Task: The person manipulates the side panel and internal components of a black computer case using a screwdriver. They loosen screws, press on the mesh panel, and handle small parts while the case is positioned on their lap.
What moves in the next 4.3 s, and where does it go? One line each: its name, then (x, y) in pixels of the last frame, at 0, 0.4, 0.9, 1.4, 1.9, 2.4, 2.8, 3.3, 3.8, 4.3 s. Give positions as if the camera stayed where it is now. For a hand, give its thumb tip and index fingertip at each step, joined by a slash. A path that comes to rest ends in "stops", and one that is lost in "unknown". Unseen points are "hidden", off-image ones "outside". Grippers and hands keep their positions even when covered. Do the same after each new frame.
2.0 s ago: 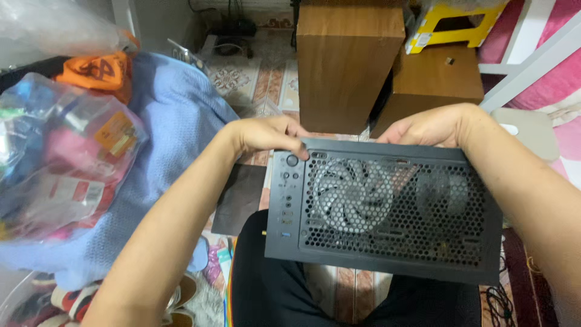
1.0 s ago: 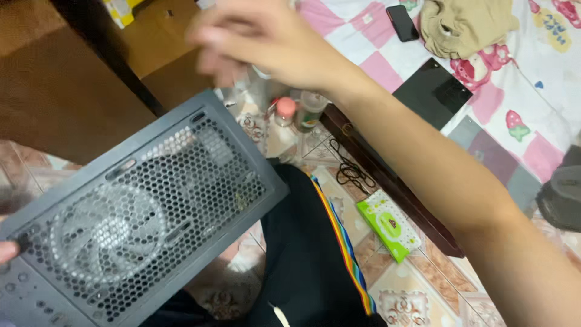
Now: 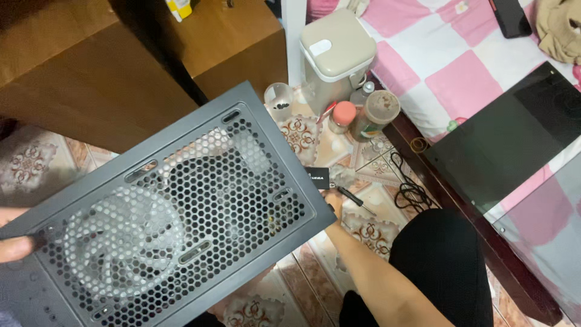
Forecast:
black computer case: (168, 213) (183, 247) (161, 296) (128, 320) (135, 321) (123, 326) (136, 315) (142, 315) (151, 303) (149, 304)
left hand: (38, 241)/(56, 241) (40, 265)/(72, 252) (19, 314)/(56, 279) outside/(40, 294) outside/(43, 296) outside/(34, 297) outside/(41, 293) outside/(55, 290) outside/(62, 283) outside/(56, 289)
right hand: (321, 195)/(320, 197) (345, 169)/(345, 162) (140, 246)/(120, 250) (127, 229)/(129, 227) (136, 228)/(144, 230) (158, 214)/(154, 214) (123, 233)/(122, 228) (95, 250)/(107, 238) (111, 241)/(114, 238) (105, 240)/(106, 244)

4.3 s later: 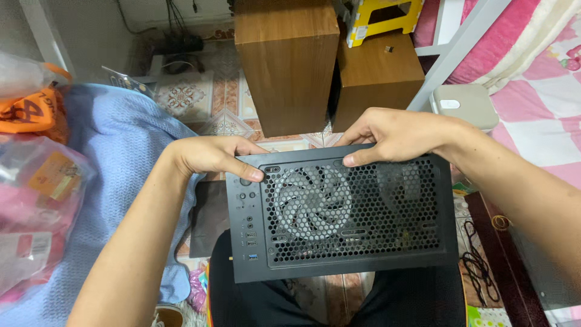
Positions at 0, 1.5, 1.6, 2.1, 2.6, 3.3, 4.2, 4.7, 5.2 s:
left hand: (265, 184)/(282, 176) (293, 187)/(308, 183) (293, 181)/(305, 178) (307, 147)/(320, 167) (309, 149)/(315, 180) (311, 151)/(312, 184) (319, 158)/(317, 182) (308, 151)/(311, 183) (308, 151)/(314, 182)
right hand: (342, 159)/(328, 164) (344, 166)/(321, 157) (345, 164)/(323, 153) (344, 163)/(325, 151) (365, 160)/(345, 162) (361, 168)/(358, 174) (349, 160)/(348, 167) (356, 174)/(358, 177) (373, 162)/(367, 175)

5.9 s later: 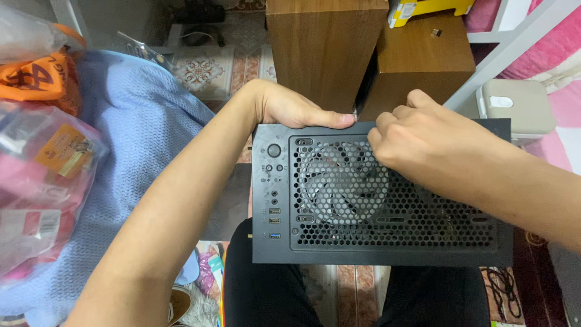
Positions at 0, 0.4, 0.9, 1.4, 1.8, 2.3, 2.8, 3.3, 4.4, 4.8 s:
black computer case: (381, 193) (376, 189) (374, 169) (335, 128) (345, 114) (358, 110) (362, 117) (363, 137) (369, 171) (369, 171)
black-handled screwdriver: hidden hidden hidden (440, 246) (432, 242) outside (416, 21) (396, 33) (396, 85) hidden
left hand: (350, 119)/(346, 163) (348, 116)/(342, 155) (351, 96)/(339, 136) (332, 63)/(313, 95) (348, 55)/(329, 64) (355, 47)/(342, 71) (353, 54)/(349, 85) (355, 80)/(353, 98) (358, 109)/(362, 125) (357, 113)/(361, 127)
right hand: (393, 133)/(402, 154) (384, 141)/(388, 144) (527, 164)/(501, 178) (431, 283)/(445, 287) (434, 257)/(447, 235) outside (416, 22)/(412, 14) (405, 34)/(401, 30) (404, 84)/(397, 81) (396, 56)/(423, 74)

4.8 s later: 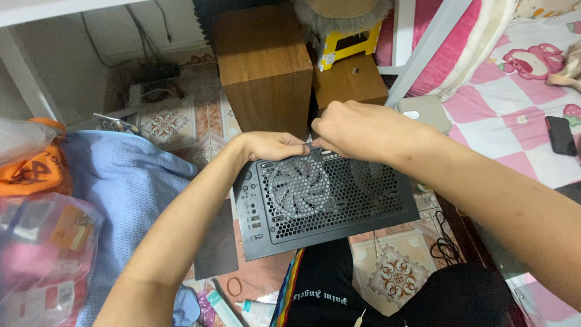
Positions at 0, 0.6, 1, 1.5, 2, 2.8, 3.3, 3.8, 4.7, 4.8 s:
right hand: (320, 135)/(339, 141) (324, 140)/(337, 145) (325, 142)/(339, 145) (326, 146)/(328, 140) (332, 143)/(332, 141) (329, 159)/(333, 152) (327, 141)/(329, 143) (330, 144)/(326, 137) (326, 137)/(329, 143) (325, 136)/(327, 143)

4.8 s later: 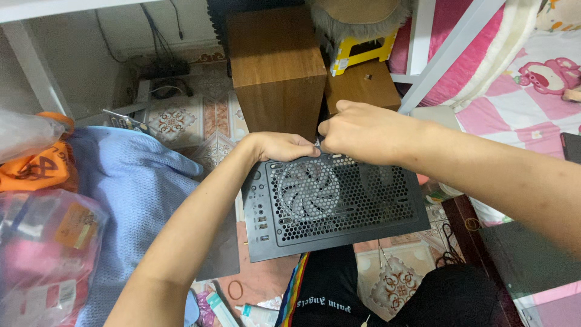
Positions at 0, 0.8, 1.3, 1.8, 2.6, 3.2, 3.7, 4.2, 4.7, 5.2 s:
black computer case: (334, 198) (334, 196) (335, 196) (337, 197) (334, 196) (330, 191) stops
black-handled screwdriver: hidden hidden hidden hidden (393, 158) (384, 214) (381, 212) (379, 211) (378, 215) (376, 209)
right hand: (339, 143)/(341, 151) (338, 150)/(350, 149) (340, 145)/(341, 148) (344, 146)/(347, 143) (383, 170)/(380, 155) (374, 220)/(372, 208) (374, 218)/(372, 206) (374, 213)/(368, 200) (373, 217)/(367, 204) (372, 218)/(367, 206)

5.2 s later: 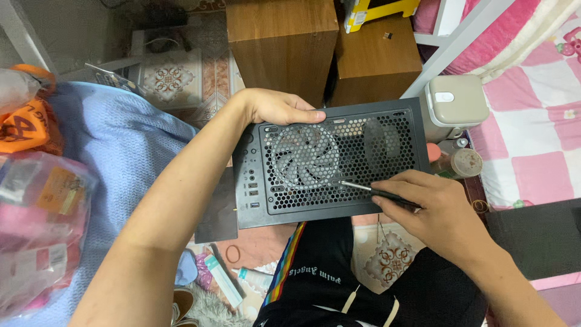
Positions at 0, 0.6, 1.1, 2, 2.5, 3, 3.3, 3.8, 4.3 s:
black-handled screwdriver: (380, 193) (383, 194) (385, 183) (390, 162) (339, 179) (373, 177) (381, 176) (369, 179) (361, 190)
right hand: (376, 202)/(371, 189) (374, 200)/(372, 186) (374, 194)/(372, 194) (383, 193)/(373, 158) (335, 186)/(335, 179) (355, 191)/(354, 181) (353, 193)/(354, 178) (351, 191)/(351, 180) (347, 194)/(349, 195)

